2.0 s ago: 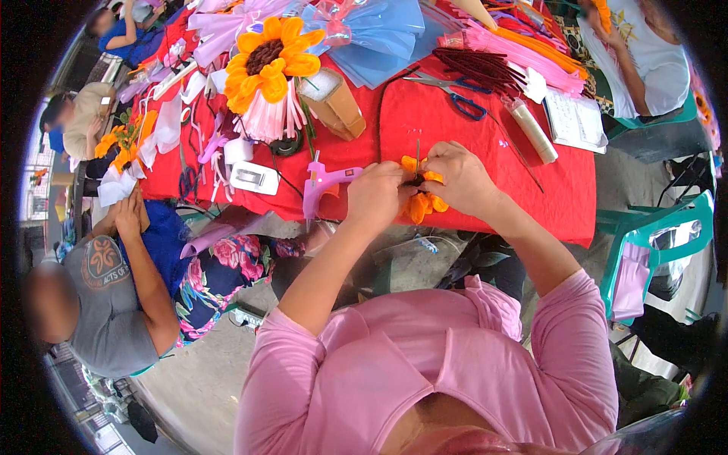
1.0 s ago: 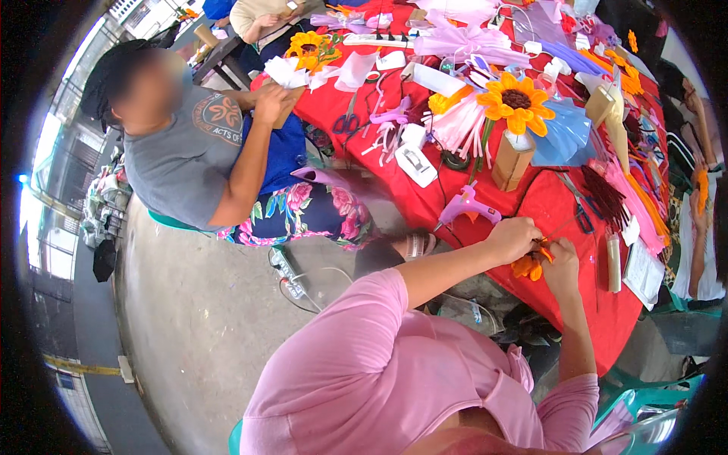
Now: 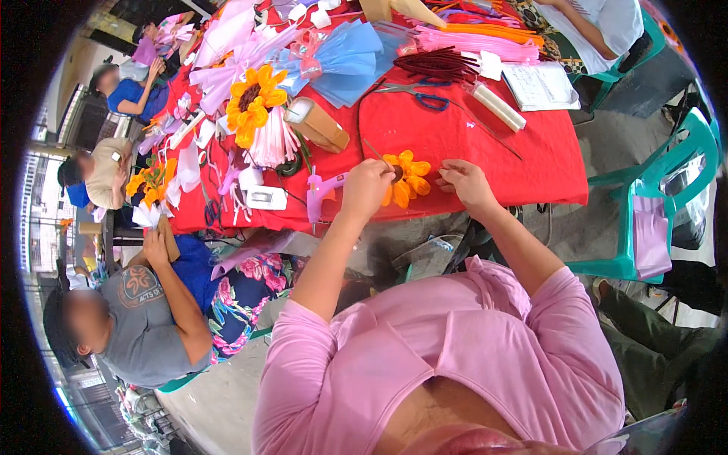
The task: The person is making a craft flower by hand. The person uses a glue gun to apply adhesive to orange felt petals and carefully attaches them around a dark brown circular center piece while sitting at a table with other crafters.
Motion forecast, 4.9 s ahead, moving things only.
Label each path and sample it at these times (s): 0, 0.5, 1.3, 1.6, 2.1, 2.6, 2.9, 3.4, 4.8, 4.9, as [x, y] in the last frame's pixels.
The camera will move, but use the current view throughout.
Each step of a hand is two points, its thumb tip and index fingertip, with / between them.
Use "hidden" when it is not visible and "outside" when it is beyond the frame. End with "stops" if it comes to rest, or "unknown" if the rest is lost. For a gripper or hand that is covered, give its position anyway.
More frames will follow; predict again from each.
orange craft sunflower with brown center and wire stem: [402, 177] [399, 174] [398, 170] [397, 170] [406, 138] [408, 136] [393, 124] [384, 140] [397, 153] [399, 159]
left hand: [393, 176]/[389, 172] [390, 172]/[386, 167] [393, 167]/[385, 164] [395, 164]/[387, 161] [395, 129]/[390, 129] [392, 133]/[387, 127] [375, 122]/[372, 113] [369, 135]/[363, 126] [391, 152]/[385, 144] [393, 157]/[388, 149]
right hand: [442, 170]/[440, 165] [429, 165]/[426, 161] [436, 154]/[431, 155] [437, 163]/[431, 169] [432, 159]/[419, 146] [422, 155]/[408, 131] [412, 132]/[395, 113] [402, 141]/[382, 127] [412, 147]/[395, 140] [414, 152]/[398, 145]

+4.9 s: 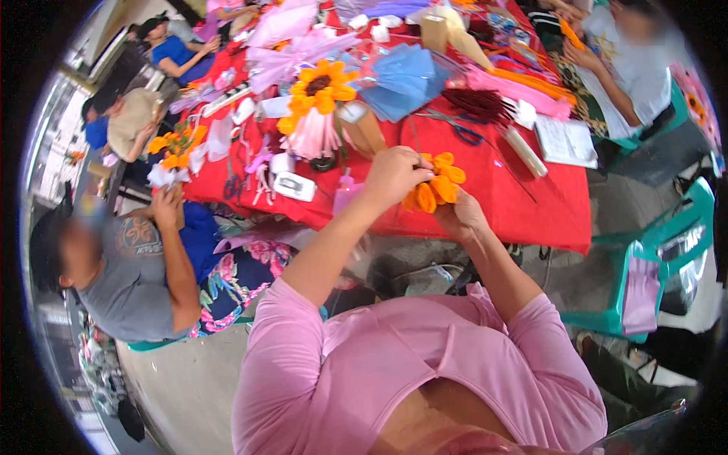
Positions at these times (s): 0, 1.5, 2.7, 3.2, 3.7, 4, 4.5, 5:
orange craft sunflower with brown center and wire stem: [432, 181] [450, 194] [452, 191] [451, 194] [453, 194] [448, 194] [448, 193] [454, 194]
left hand: [429, 177]/[425, 169] [448, 188]/[443, 179] [450, 186]/[445, 180] [439, 187]/[437, 177] [424, 176]/[425, 167] [292, 327]/[309, 311] [332, 238]/[341, 210] [448, 200]/[446, 186]
right hand: [447, 177]/[433, 168] [468, 194]/[453, 183] [466, 196]/[456, 188] [477, 207]/[483, 187] [456, 175]/[458, 173] [448, 178]/[450, 177] [456, 176]/[456, 167] [467, 176]/[459, 166]

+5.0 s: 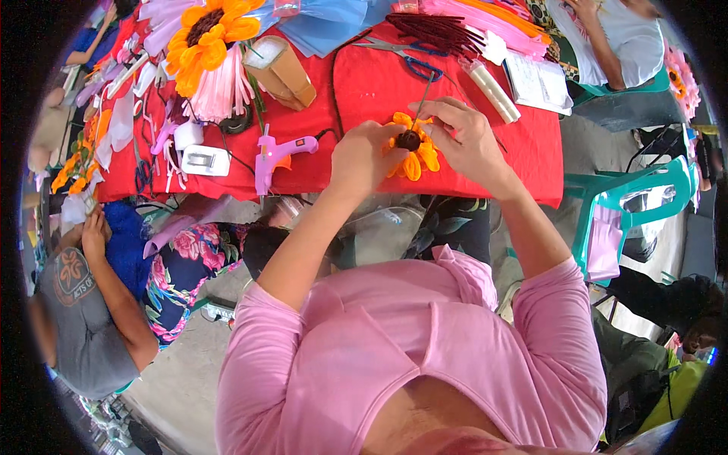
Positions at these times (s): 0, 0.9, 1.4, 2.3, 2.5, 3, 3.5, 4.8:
orange craft sunflower with brown center and wire stem: [408, 144] [412, 144] [413, 144] [411, 146] [414, 144] [407, 151] [390, 161] [390, 161]
left hand: [400, 152]/[396, 133] [399, 143]/[398, 126] [409, 143]/[404, 135] [400, 148]/[396, 126] [395, 147]/[393, 123] [406, 151]/[401, 141] [378, 256]/[374, 248] [428, 188]/[395, 123]
right hand: [429, 126]/[417, 112] [437, 129]/[425, 116] [426, 156]/[423, 139] [436, 147]/[428, 117] [441, 141]/[432, 113] [422, 128]/[421, 99] [430, 99]/[428, 92] [426, 95]/[425, 90]

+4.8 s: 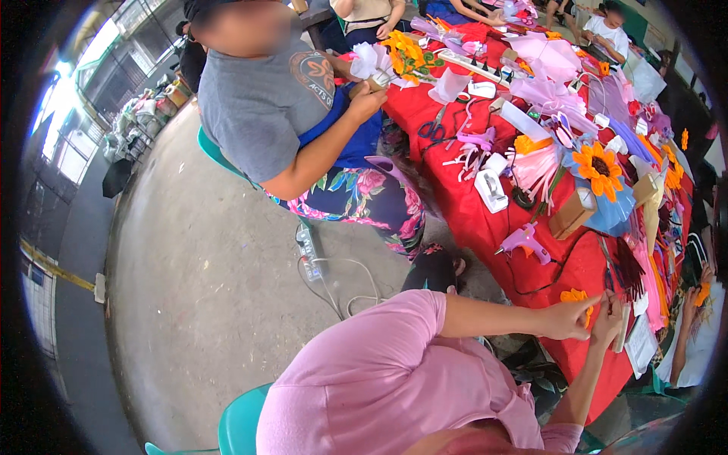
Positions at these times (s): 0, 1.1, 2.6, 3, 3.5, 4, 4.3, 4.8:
left hand: [581, 337]/[598, 296] [519, 353]/[518, 350] [571, 309]/[582, 294] [602, 314]/[610, 298] [605, 310]/[603, 303] [606, 308]/[604, 303] [606, 308]/[605, 302] [571, 299]/[569, 288]
right hand: [607, 299]/[608, 296] [609, 301]/[610, 300] [588, 319]/[595, 307] [577, 321]/[587, 312] [573, 319]/[584, 312] [574, 320]/[581, 315] [580, 317]/[586, 314] [591, 310]/[592, 310]

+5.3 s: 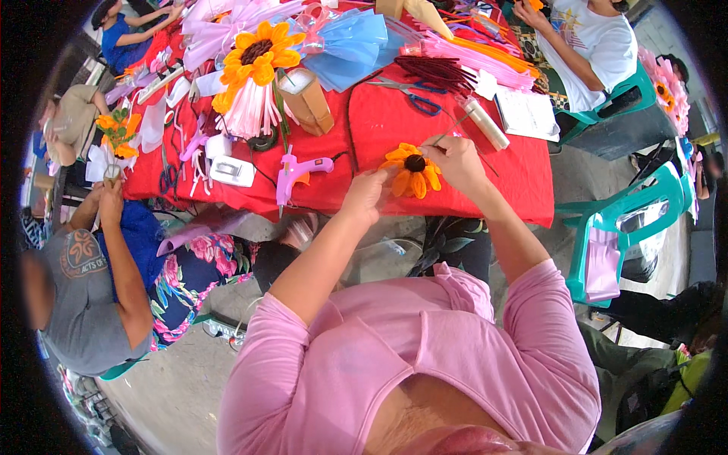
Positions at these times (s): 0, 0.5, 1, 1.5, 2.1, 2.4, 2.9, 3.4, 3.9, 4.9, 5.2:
orange craft sunflower with brown center and wire stem: [413, 168] [414, 170] [407, 157] [400, 149] [434, 192] [423, 190] [400, 193] [401, 194] [412, 157] [405, 163] [404, 163]
left hand: [395, 166]/[395, 165] [411, 172]/[410, 162] [407, 171]/[400, 153] [386, 189]/[385, 158] [394, 228]/[420, 217] [411, 230]/[415, 204] [391, 193]/[390, 179] [384, 182]/[397, 179] [403, 142]/[410, 143] [407, 182]/[406, 170] [406, 181]/[406, 169]
right hand: [426, 151]/[426, 148] [445, 156]/[439, 155] [453, 171]/[447, 160] [474, 201]/[441, 191] [437, 220]/[424, 220] [441, 229]/[429, 227] [452, 200]/[433, 198] [416, 180]/[414, 172] [428, 139]/[426, 135] stops

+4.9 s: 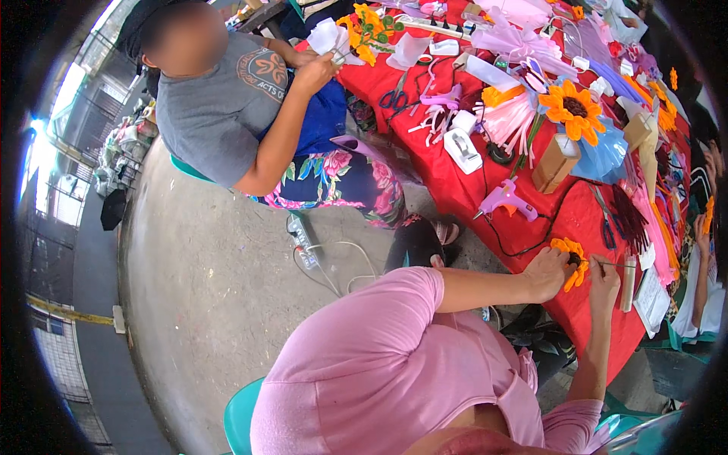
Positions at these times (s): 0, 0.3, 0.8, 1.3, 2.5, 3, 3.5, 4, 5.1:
left hand: [564, 277]/[569, 269] [565, 276]/[569, 268] [567, 276]/[569, 269] [567, 277]/[566, 272] [568, 275]/[567, 272] [544, 294]/[548, 285] [529, 298]/[531, 290] [575, 256]/[574, 249] [577, 253]/[573, 247]
right hand: [595, 261]/[594, 258] [595, 260]/[594, 257] [596, 259]/[595, 256] [595, 259]/[593, 256] [597, 262]/[596, 259] [592, 258]/[592, 255] [592, 256]/[593, 254] [590, 250]/[590, 247] [566, 280]/[568, 275]

